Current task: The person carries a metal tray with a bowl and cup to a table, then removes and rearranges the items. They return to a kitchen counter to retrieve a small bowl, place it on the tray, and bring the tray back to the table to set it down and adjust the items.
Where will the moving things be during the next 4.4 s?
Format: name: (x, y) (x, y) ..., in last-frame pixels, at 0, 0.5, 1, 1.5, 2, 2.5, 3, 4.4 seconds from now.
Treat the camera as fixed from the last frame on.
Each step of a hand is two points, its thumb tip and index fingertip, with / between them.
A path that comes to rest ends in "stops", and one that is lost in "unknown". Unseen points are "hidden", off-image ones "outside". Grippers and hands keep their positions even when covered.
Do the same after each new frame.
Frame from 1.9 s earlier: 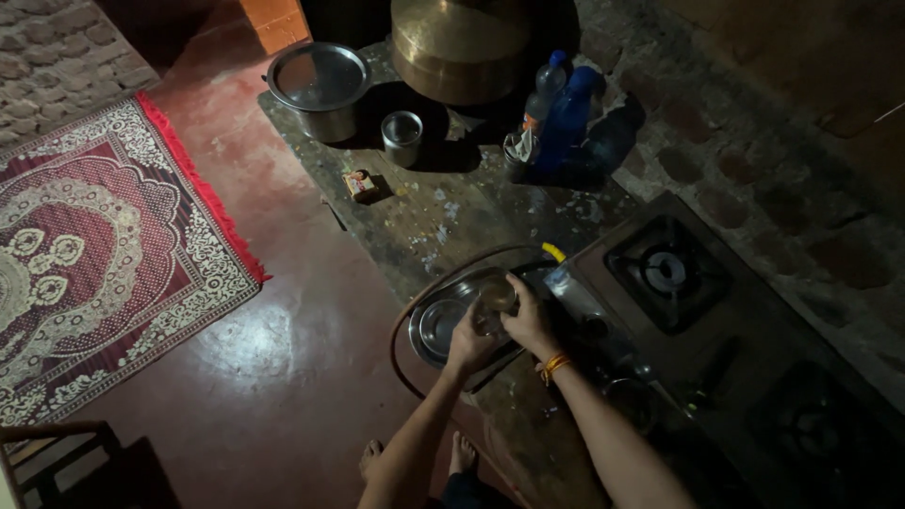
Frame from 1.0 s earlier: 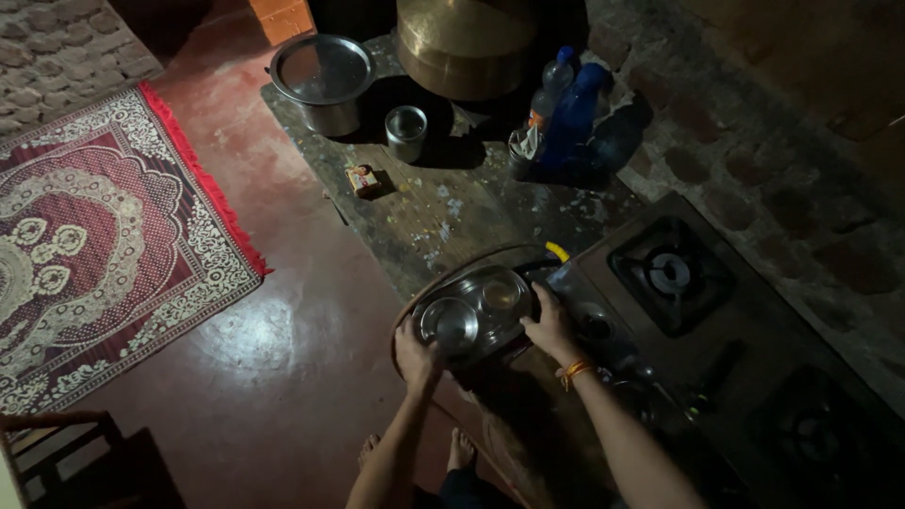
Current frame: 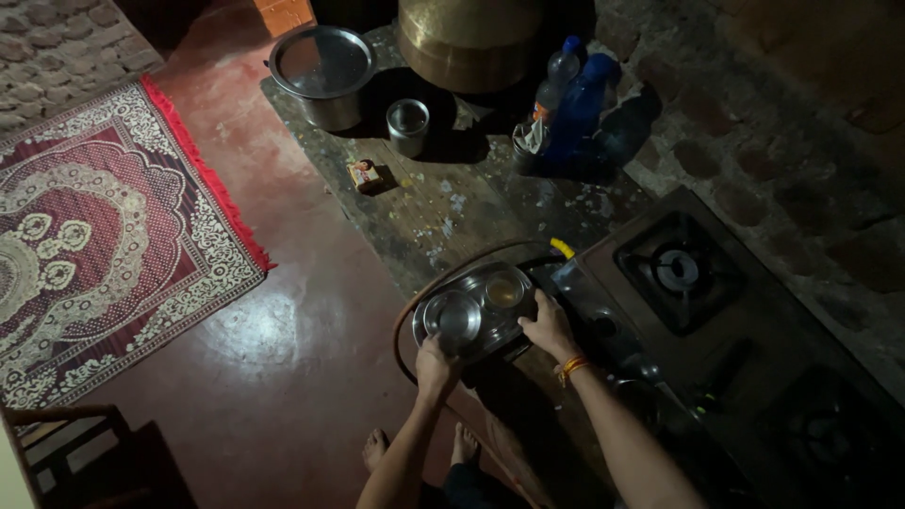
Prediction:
left hand: (459, 348)/(446, 331) (459, 353)/(455, 339) (427, 341)/(412, 341) (440, 348)/(414, 341) (433, 350)/(413, 333) (436, 352)/(409, 330) (425, 348)/(418, 343) (417, 339)/(414, 331)

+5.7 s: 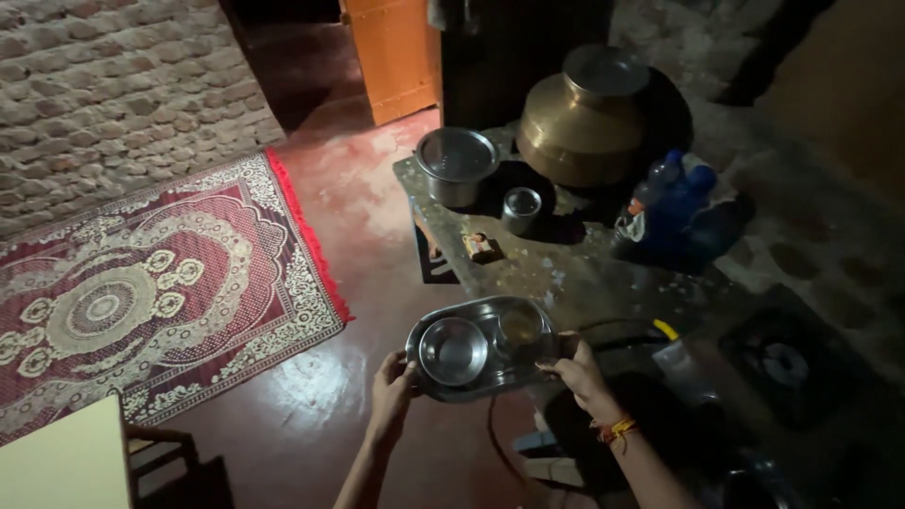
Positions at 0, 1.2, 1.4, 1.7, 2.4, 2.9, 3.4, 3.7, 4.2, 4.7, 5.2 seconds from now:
oval steel tray: (482, 346) (314, 359) (305, 363) (279, 366) (238, 392) (234, 379) (230, 363) (220, 343) (217, 341) (202, 338) (169, 352)
shallow steel bowl: (452, 351) (275, 376) (266, 382) (244, 389) (202, 418) (194, 403) (190, 383) (180, 362) (178, 363) (164, 363) (131, 383)
steel cup of tea: (518, 329) (350, 327) (337, 326) (310, 325) (268, 343) (269, 336) (261, 319) (248, 299) (244, 299) (223, 295) (194, 304)
left hand: (413, 361)/(416, 350) (231, 404)/(241, 389) (222, 416)/(230, 399) (202, 429)/(206, 411) (159, 473)/(160, 454) (147, 449)/(154, 430) (140, 422)/(151, 405) (128, 397)/(140, 383) (130, 399)/(139, 385) (116, 405)/(125, 390) (80, 428)/(90, 410)
right hand: (540, 362)/(550, 343) (385, 344)/(386, 322) (377, 342)/(376, 321) (344, 337)/(347, 317) (303, 354)/(307, 332) (302, 350)/(307, 326) (307, 338)/(308, 315) (300, 319)/(300, 298) (290, 316)/(293, 296) (266, 303)/(268, 286) (241, 314)/(244, 297)

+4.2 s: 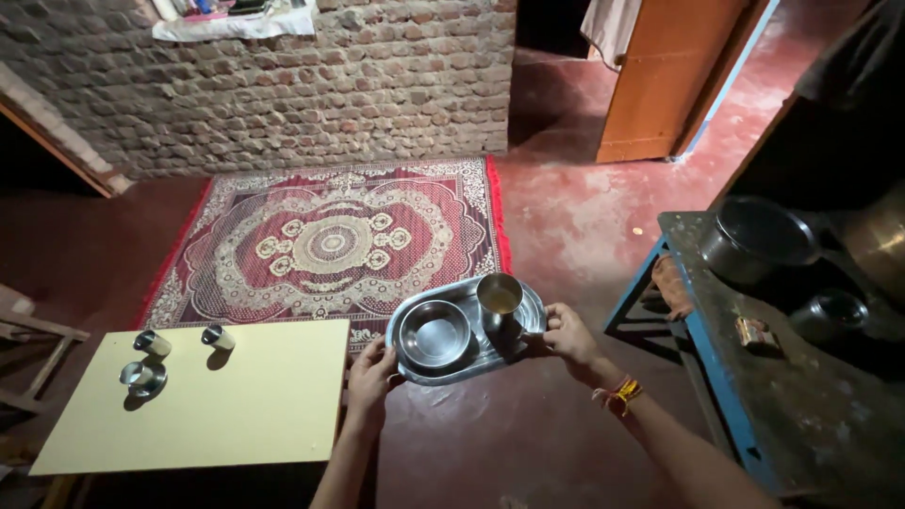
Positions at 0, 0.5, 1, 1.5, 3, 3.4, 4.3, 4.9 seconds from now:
oval steel tray: (465, 328) (459, 322) (433, 323) (381, 326) (279, 356) (252, 370) (162, 395) (107, 385)
shallow steel bowl: (434, 334) (428, 330) (402, 336) (350, 338) (247, 378) (218, 394) (120, 421) (65, 411)
steel cup of tea: (498, 301) (487, 291) (463, 290) (411, 292) (303, 314) (278, 325) (190, 348) (137, 337)
left hand: (392, 347)/(397, 336) (386, 349)/(390, 337) (362, 356)/(367, 343) (305, 361)/(313, 348) (204, 419)/(209, 403) (170, 437)/(176, 419) (66, 466)/(77, 445) (17, 454)/(28, 438)
right hand: (533, 334)/(537, 315) (521, 315)/(522, 298) (496, 315)/(498, 299) (445, 318)/(448, 300) (339, 332)/(343, 313) (316, 344)/(321, 323) (230, 369)/(243, 347) (170, 355)/(184, 328)

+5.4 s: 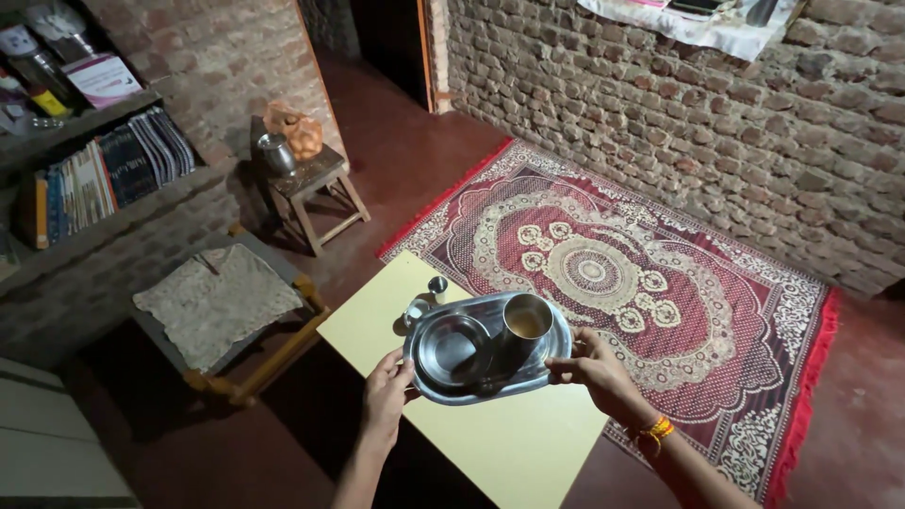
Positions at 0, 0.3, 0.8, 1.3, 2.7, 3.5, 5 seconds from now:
oval steel tray: (488, 348) (482, 336) (458, 322) (452, 320) (454, 275) (440, 283) (472, 332)
shallow steel bowl: (454, 351) (448, 337) (426, 318) (420, 315) (426, 265) (410, 260) (448, 309)
steel cup of tea: (525, 322) (519, 314) (497, 304) (491, 304) (490, 268) (470, 281) (499, 337)
left hand: (410, 361)/(415, 348) (405, 345)/(409, 332) (385, 322)/(392, 310) (382, 319)/(390, 306) (392, 262)/(402, 255) (386, 254)/(399, 249) (427, 306)/(436, 301)
right hand: (550, 361)/(559, 339) (541, 352)/(549, 331) (511, 344)/(526, 326) (503, 344)/(520, 323) (492, 304)/(510, 296) (459, 314)/(482, 311) (491, 359)/(510, 359)

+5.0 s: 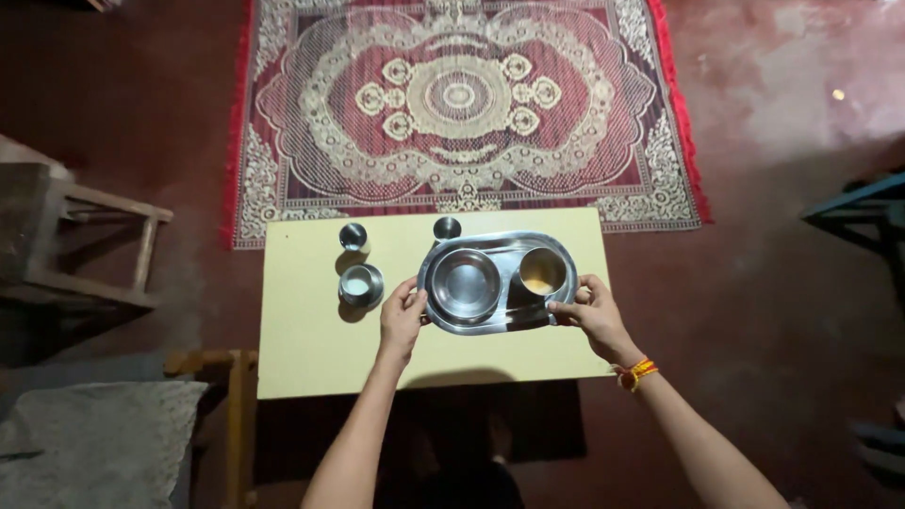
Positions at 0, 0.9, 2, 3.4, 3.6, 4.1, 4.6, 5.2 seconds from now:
oval steel tray: (496, 283) (495, 309) (503, 312) (499, 311) (499, 304) stops
shallow steel bowl: (464, 284) (466, 305) (475, 307) (473, 309) (473, 309) (474, 305) (471, 307) (422, 290)
steel cup of tea: (540, 273) (530, 300) stops
left hand: (424, 293)/(424, 277) (433, 314)/(431, 301) (451, 324)/(449, 308) (449, 319)/(446, 313) (450, 321)/(447, 310) (456, 324)/(452, 305) (456, 319)/(452, 309) (404, 302)/(401, 295)
right hand: (554, 304)/(568, 288) (541, 320)/(551, 306) (536, 317)/(545, 305) (535, 343)/(535, 341) (506, 341)/(507, 333) (487, 328)/(494, 310) (486, 324)/(491, 309) (439, 307)/(441, 292)

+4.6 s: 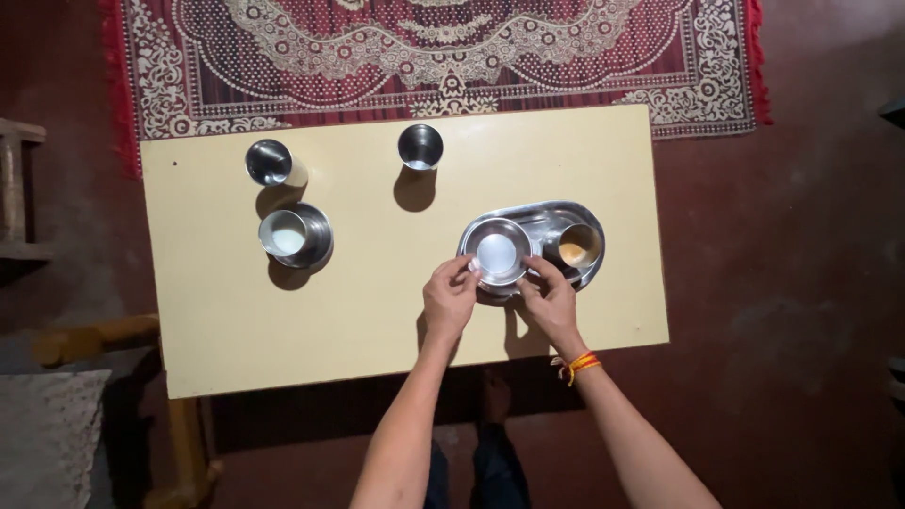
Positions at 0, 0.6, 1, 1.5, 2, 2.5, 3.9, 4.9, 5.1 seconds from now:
shallow steel bowl: (496, 252) (426, 224) (414, 224) (412, 222) (411, 221) (422, 230) stops
steel cup of tea: (577, 247) (577, 247) (577, 247) (577, 247) (577, 247) (577, 247) (582, 247) (567, 236) (550, 224)
left hand: (478, 272)/(471, 256) (401, 245)/(397, 233) (389, 243)/(384, 231) (385, 243)/(381, 227) (385, 247)/(378, 226) (388, 254)/(374, 232) (566, 285)/(555, 236) (565, 276)/(547, 218) (547, 263)/(528, 209)
right hand: (520, 280)/(527, 257) (453, 253)/(454, 229) (436, 248)/(439, 224) (432, 247)/(432, 221) (433, 252)/(434, 219) (452, 268)/(455, 231) (578, 274)/(616, 223) (568, 258)/(587, 216) (553, 245)/(570, 204)

